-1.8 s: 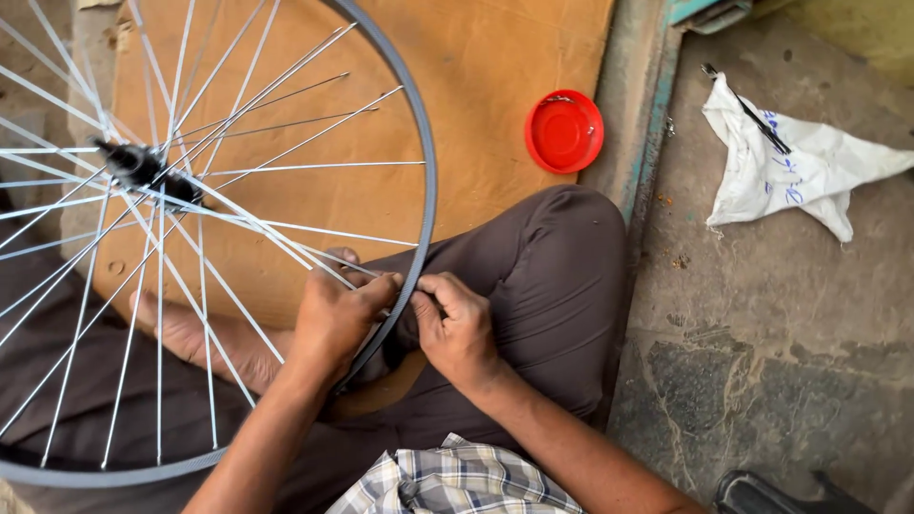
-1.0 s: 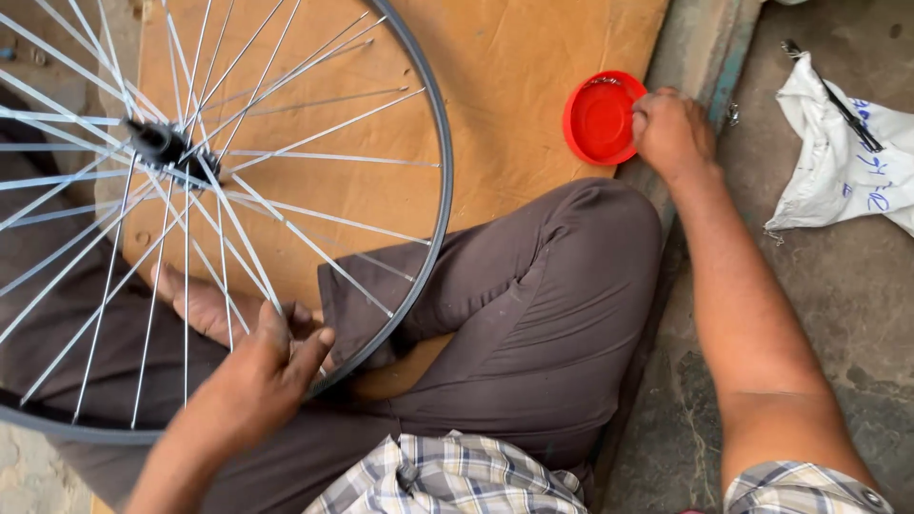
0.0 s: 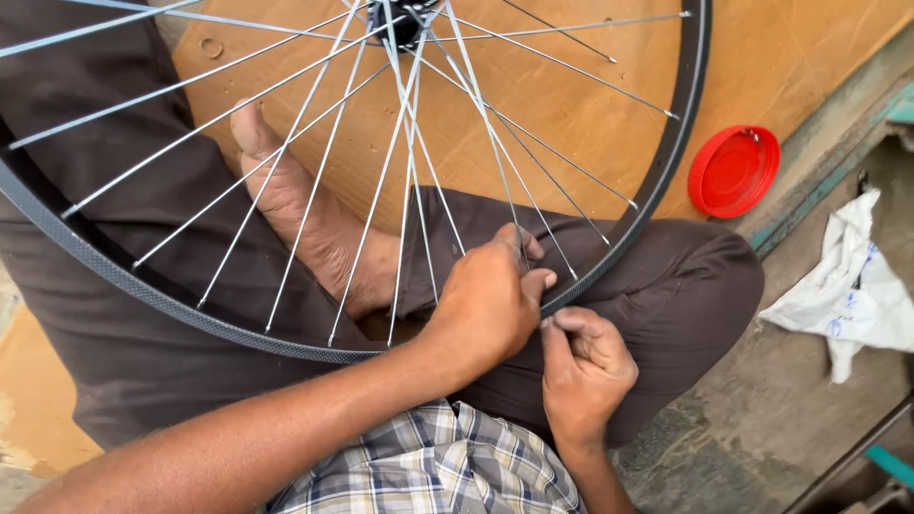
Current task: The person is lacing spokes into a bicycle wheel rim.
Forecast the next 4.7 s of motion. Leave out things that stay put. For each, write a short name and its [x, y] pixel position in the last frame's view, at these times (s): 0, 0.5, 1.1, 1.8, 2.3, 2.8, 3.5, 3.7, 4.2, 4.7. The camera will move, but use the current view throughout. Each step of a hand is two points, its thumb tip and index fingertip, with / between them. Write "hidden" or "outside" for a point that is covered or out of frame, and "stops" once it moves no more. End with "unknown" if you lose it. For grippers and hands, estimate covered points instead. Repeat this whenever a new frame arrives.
spoked bicycle wheel: [401, 17] [406, 16] [406, 20] [409, 2] outside outside [443, 30] outside [435, 3] [443, 6]
left hand: [547, 273]/[529, 252] [540, 273]/[523, 255] [543, 281]/[526, 261] [545, 312]/[526, 284] [549, 294]/[517, 295] [542, 303]/[519, 293] [562, 295]/[538, 282] [569, 282]/[535, 278] [568, 297]/[542, 282] [567, 299]/[545, 281]
right hand: [550, 320]/[561, 314] [539, 320]/[555, 314] [544, 318]/[559, 311] [537, 313]/[537, 301] [537, 313]/[539, 298] [546, 360]/[551, 345] [586, 368]/[591, 358] [553, 337]/[560, 316] [556, 313]/[552, 304] [553, 315]/[557, 301]

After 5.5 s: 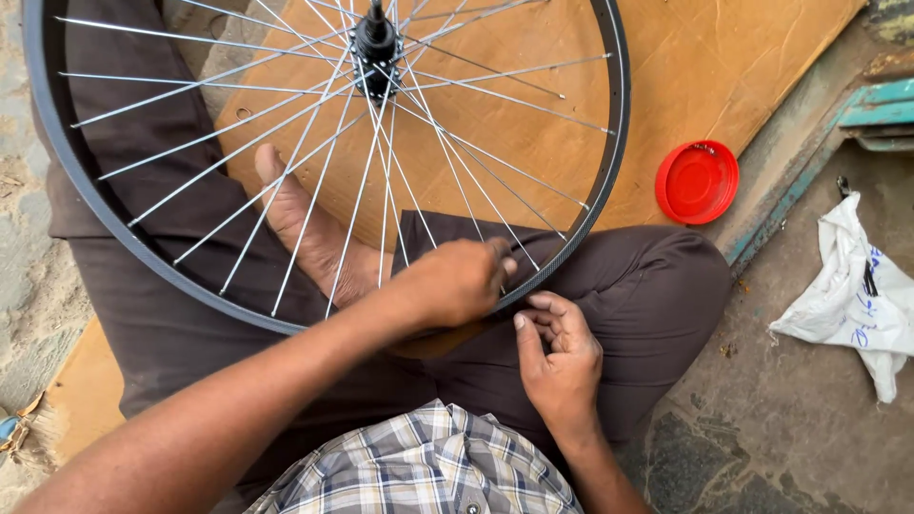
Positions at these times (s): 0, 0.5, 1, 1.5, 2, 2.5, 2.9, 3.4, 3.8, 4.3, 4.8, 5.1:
spoked bicycle wheel: [376, 60] [365, 60] [338, 80] [335, 59] [327, 56] [325, 48] [326, 56] [317, 57] [342, 58] [316, 38] [306, 46] [303, 42]
left hand: [511, 270]/[499, 257] [503, 296]/[492, 281] [472, 284]/[456, 284] [429, 284]/[438, 269] [443, 306]/[427, 282] [431, 300]/[430, 274] [438, 283]/[425, 281] [450, 264]/[445, 243] [453, 282]/[418, 293] [487, 245]/[477, 240] [529, 189]/[514, 186] [534, 163]/[515, 196]
right hand: [521, 318]/[531, 296] [521, 317]/[528, 296] [528, 265]/[523, 222] [456, 297]/[473, 276] [487, 292]/[468, 256] [501, 266]/[506, 234] [537, 227]/[541, 199] [529, 229]/[515, 214] [559, 212]/[553, 166] [557, 193]/[542, 160] [546, 197]/[543, 165] [621, 137]/[637, 111]

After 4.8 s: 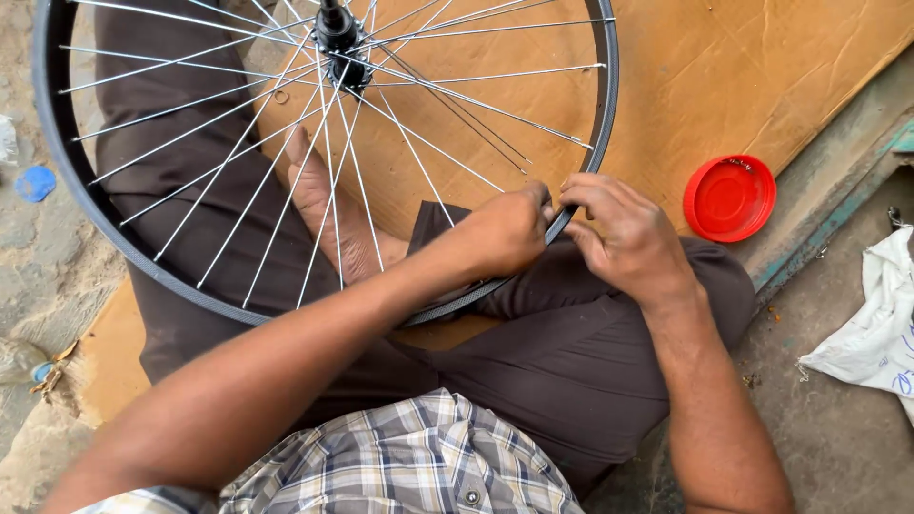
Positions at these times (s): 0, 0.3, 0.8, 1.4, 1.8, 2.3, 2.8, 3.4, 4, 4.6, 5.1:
spoked bicycle wheel: [343, 51] [341, 46] [341, 53] [336, 63] [369, 48] [373, 67] [379, 66] [374, 65] [333, 64] [325, 61] [322, 63]
small metal spoke nipple: hidden hidden hidden hidden hidden hidden hidden [753, 188] [656, 299] [534, 280] [514, 264]
left hand: [553, 214]/[538, 208] [561, 188]/[538, 219] [537, 214]/[525, 220] [426, 117]/[425, 98] [468, 208]/[479, 207] [501, 277]/[504, 279] [506, 271]/[502, 270] [506, 268]/[499, 254] [498, 259]/[492, 252] [474, 237]/[476, 221] [472, 228]/[474, 217]
right hand: [569, 226]/[568, 193] [656, 173]/[678, 148] [608, 166]/[612, 157] [504, 135]/[509, 129] [664, 225]/[668, 211] [746, 233]/[756, 221] [761, 206]/[772, 205] [750, 192]/[760, 195] [663, 308]/[666, 292] [532, 287]/[543, 274] [522, 277]/[550, 259]

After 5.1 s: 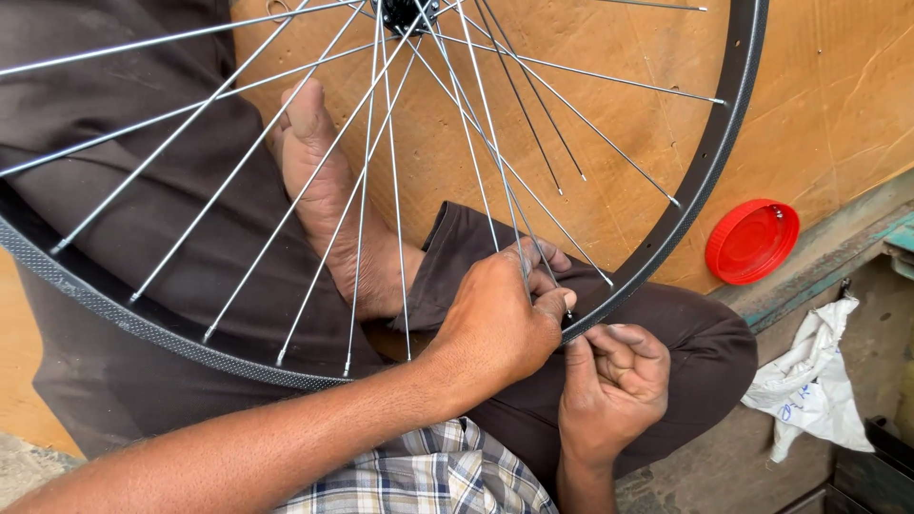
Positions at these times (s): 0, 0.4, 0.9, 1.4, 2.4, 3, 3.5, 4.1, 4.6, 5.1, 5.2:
spoked bicycle wheel: [406, 9] outside outside [444, 14] [568, 76] [527, 38] outside outside outside outside outside
small metal spoke nipple: hidden hidden hidden hidden hidden [812, 239] [580, 332] [576, 313] hidden hidden hidden
left hand: [563, 293]/[556, 270] [579, 296]/[563, 272] [560, 272]/[543, 235] [593, 272]/[553, 231] [585, 301]/[546, 304] [539, 325]/[536, 305] [567, 298]/[559, 269] [564, 265]/[560, 252] stops
right hand: [577, 335]/[617, 326] [576, 324]/[588, 310] [545, 276]/[553, 264] [562, 291]/[569, 274] [755, 249]/[761, 239] [816, 241]/[811, 249] [575, 349]/[584, 341] [567, 318]/[584, 325] [567, 312]/[586, 325] [564, 316]/[583, 310] [565, 310]/[584, 303]

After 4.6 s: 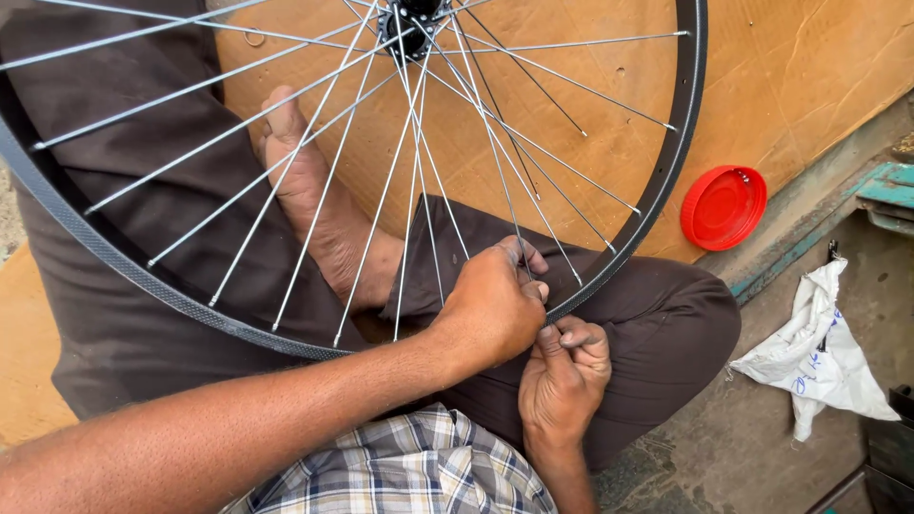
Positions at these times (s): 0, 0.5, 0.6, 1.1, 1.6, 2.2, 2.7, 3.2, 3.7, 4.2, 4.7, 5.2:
spoked bicycle wheel: [411, 20] [420, 27] [419, 26] [426, 27] [424, 51] [418, 41] [414, 36] [400, 43] [428, 30] [439, 25] [435, 26] [429, 37]
left hand: [539, 286]/[535, 277] [541, 286]/[535, 278] [541, 287]/[537, 277] [554, 289]/[535, 267] [552, 300]/[538, 288] [553, 297]/[536, 284] [546, 298]/[533, 279] [542, 299]/[529, 273] [542, 290]/[546, 250] [558, 287]/[558, 273] [556, 298]/[559, 287] [575, 298]/[535, 319]
right hand: [550, 329]/[568, 339] [546, 332]/[562, 325] [546, 327]/[563, 319] [538, 326]/[543, 309] [555, 338]/[560, 329] [552, 332]/[571, 323] [544, 328]/[557, 323] [542, 322]/[560, 315] [557, 318]/[559, 304] [565, 317]/[564, 308] [560, 317]/[559, 307] [560, 322]/[561, 309]

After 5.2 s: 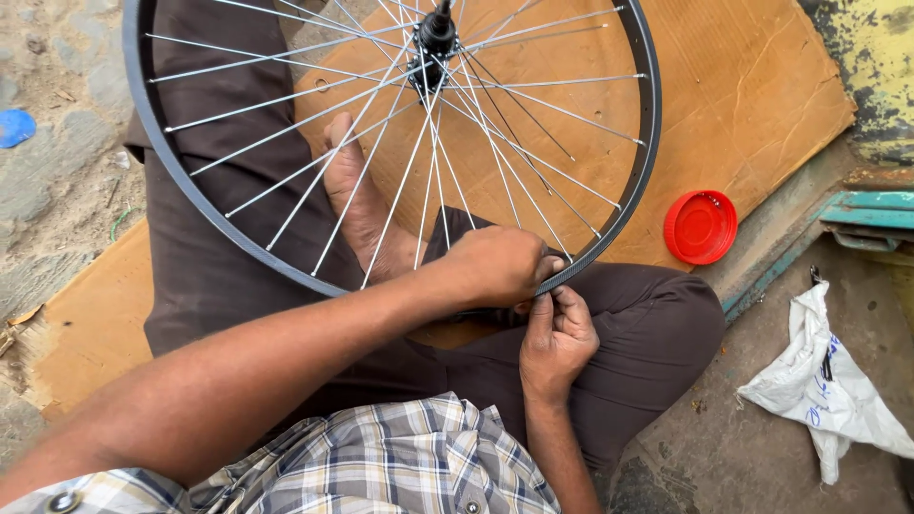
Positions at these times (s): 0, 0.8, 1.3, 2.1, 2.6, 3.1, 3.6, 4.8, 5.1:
spoked bicycle wheel: [431, 54] [431, 68] [421, 44] [420, 50] [433, 56] [429, 51] [425, 51] [387, 23] [411, 20]
left hand: [555, 266]/[522, 291] [538, 283]/[531, 275] [489, 297]/[493, 271] [442, 288]/[431, 286] [428, 278]/[421, 273] [457, 297]/[439, 300] [459, 261]/[417, 278] [424, 46]/[432, 28] [437, 82]/[444, 56]
right hand: [543, 291]/[544, 281] [617, 297]/[625, 291] [590, 232]/[587, 200] [531, 283]/[529, 233] [557, 257]/[576, 235] [580, 254]/[581, 227] [535, 178]/[538, 172] [439, 85]/[440, 61] [548, 107]/[547, 96]

